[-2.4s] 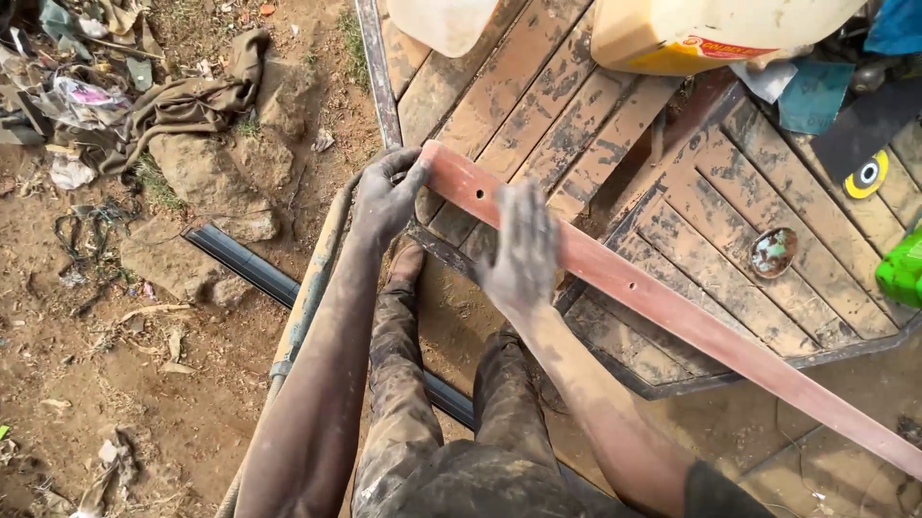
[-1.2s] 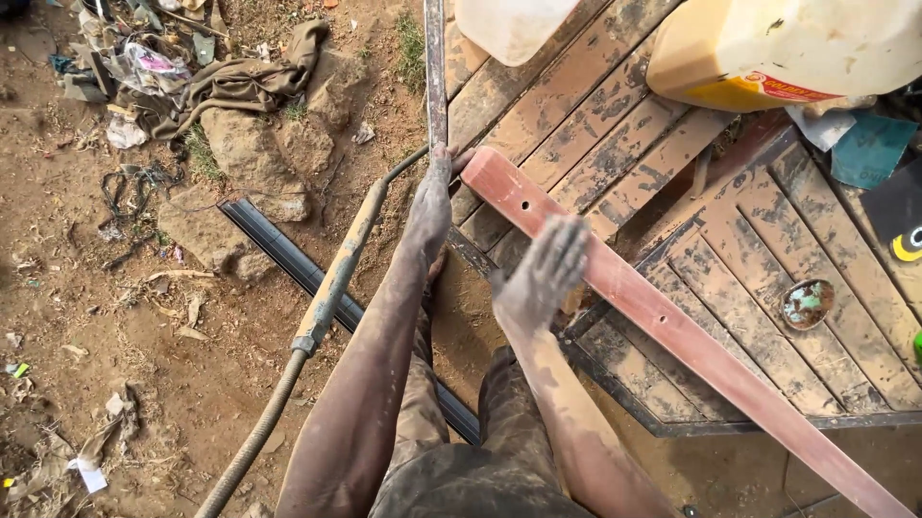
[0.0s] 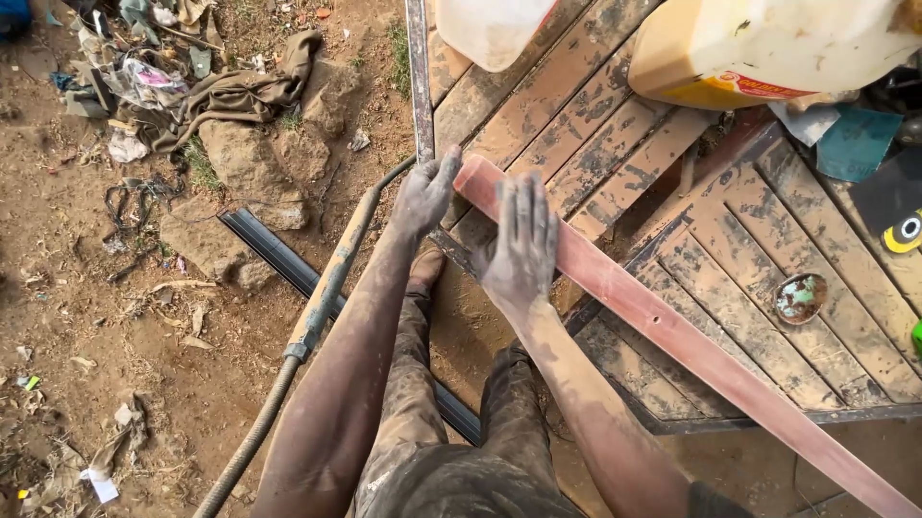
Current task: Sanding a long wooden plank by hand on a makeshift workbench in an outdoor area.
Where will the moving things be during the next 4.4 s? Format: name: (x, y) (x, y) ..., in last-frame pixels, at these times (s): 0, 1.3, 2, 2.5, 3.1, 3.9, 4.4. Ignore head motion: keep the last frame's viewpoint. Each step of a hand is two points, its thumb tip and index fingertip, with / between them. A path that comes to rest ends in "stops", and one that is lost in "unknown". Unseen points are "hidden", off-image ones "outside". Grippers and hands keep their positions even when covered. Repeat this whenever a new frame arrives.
long reddish wooden plank: (700, 355) (732, 365) (714, 356) (731, 361) (788, 393) (810, 435) (807, 438)
left hand: (458, 148)/(468, 170) (493, 172)/(481, 175) (491, 208)/(477, 164) (495, 212)/(479, 162) (511, 214)/(502, 158) (618, 345)/(630, 299) (675, 388)/(700, 348)
right hand: (484, 243)/(506, 184) (638, 327)/(691, 308) (546, 210)/(546, 194) (666, 304)/(667, 290) (706, 349)/(711, 326) (888, 460)/(884, 456) (895, 468)/(901, 462)

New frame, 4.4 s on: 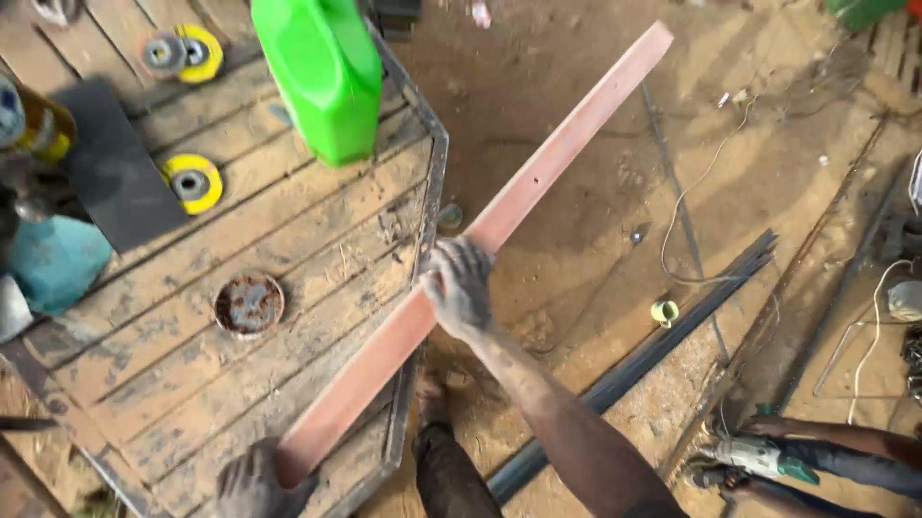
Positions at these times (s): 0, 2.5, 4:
long reddish wooden plank: (396, 340) (386, 352) outside
right hand: (422, 280)/(426, 261) (460, 262)/(471, 229) outside

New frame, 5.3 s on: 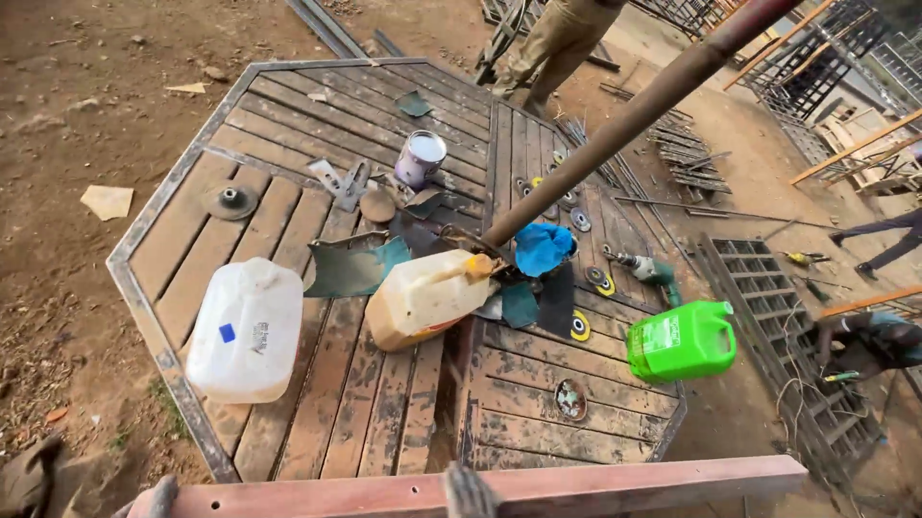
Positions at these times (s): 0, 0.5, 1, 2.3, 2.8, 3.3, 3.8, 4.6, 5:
long reddish wooden plank: (526, 489) (514, 486) (501, 483) (510, 492) (524, 501) (506, 497) (509, 500) (583, 487) (593, 493)

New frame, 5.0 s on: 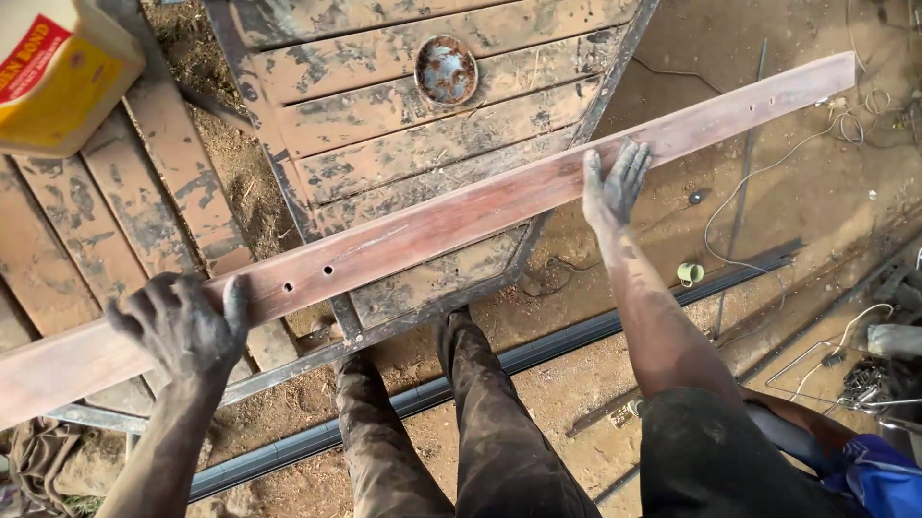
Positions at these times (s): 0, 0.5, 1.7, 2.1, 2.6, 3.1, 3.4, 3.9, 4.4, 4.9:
long reddish wooden plank: (475, 211) (554, 173) (628, 150) (646, 129) (567, 172) (441, 222) (351, 263) (351, 273) (393, 246) (355, 255)
left hand: (242, 282)/(199, 289) (455, 188)/(425, 196) unknown
right hand: (584, 151)/(628, 141) (657, 129)/(687, 106) (816, 50)/(831, 44) (711, 90)/(714, 78) (745, 76)/(763, 66) (477, 205)/(489, 167) (163, 327)/(184, 272) (60, 386)/(78, 323) (443, 186)/(474, 171) (82, 423)/(86, 356)

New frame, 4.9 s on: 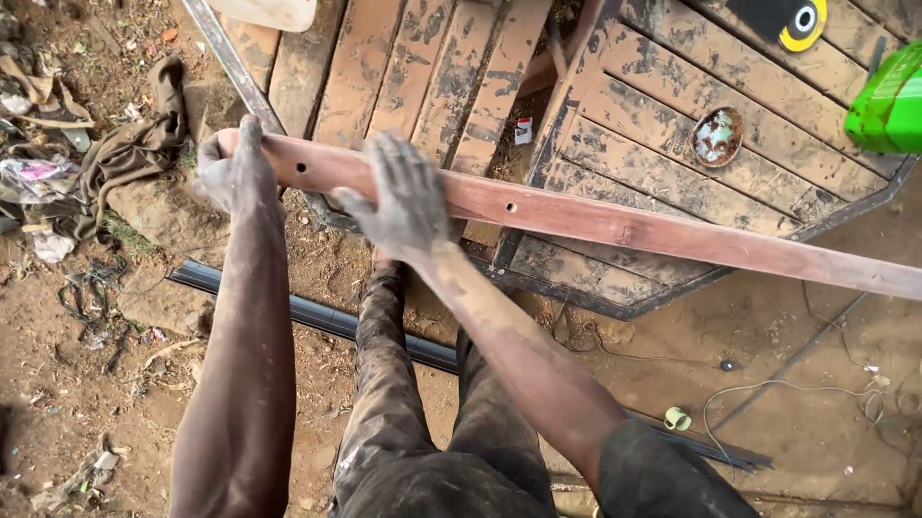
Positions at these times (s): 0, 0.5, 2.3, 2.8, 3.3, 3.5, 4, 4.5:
long reddish wooden plank: (612, 226) (555, 221) (796, 267) (854, 286) (708, 253) (704, 254) (818, 270) (795, 267)
left hand: (260, 123)/(232, 140) (168, 132)/(223, 142) unknown
right hand: (349, 192)/(378, 147) (263, 181)/(288, 116) outside (831, 301)/(837, 273) (811, 254)/(846, 253) (793, 250)/(819, 242) outside (815, 258)/(851, 248)

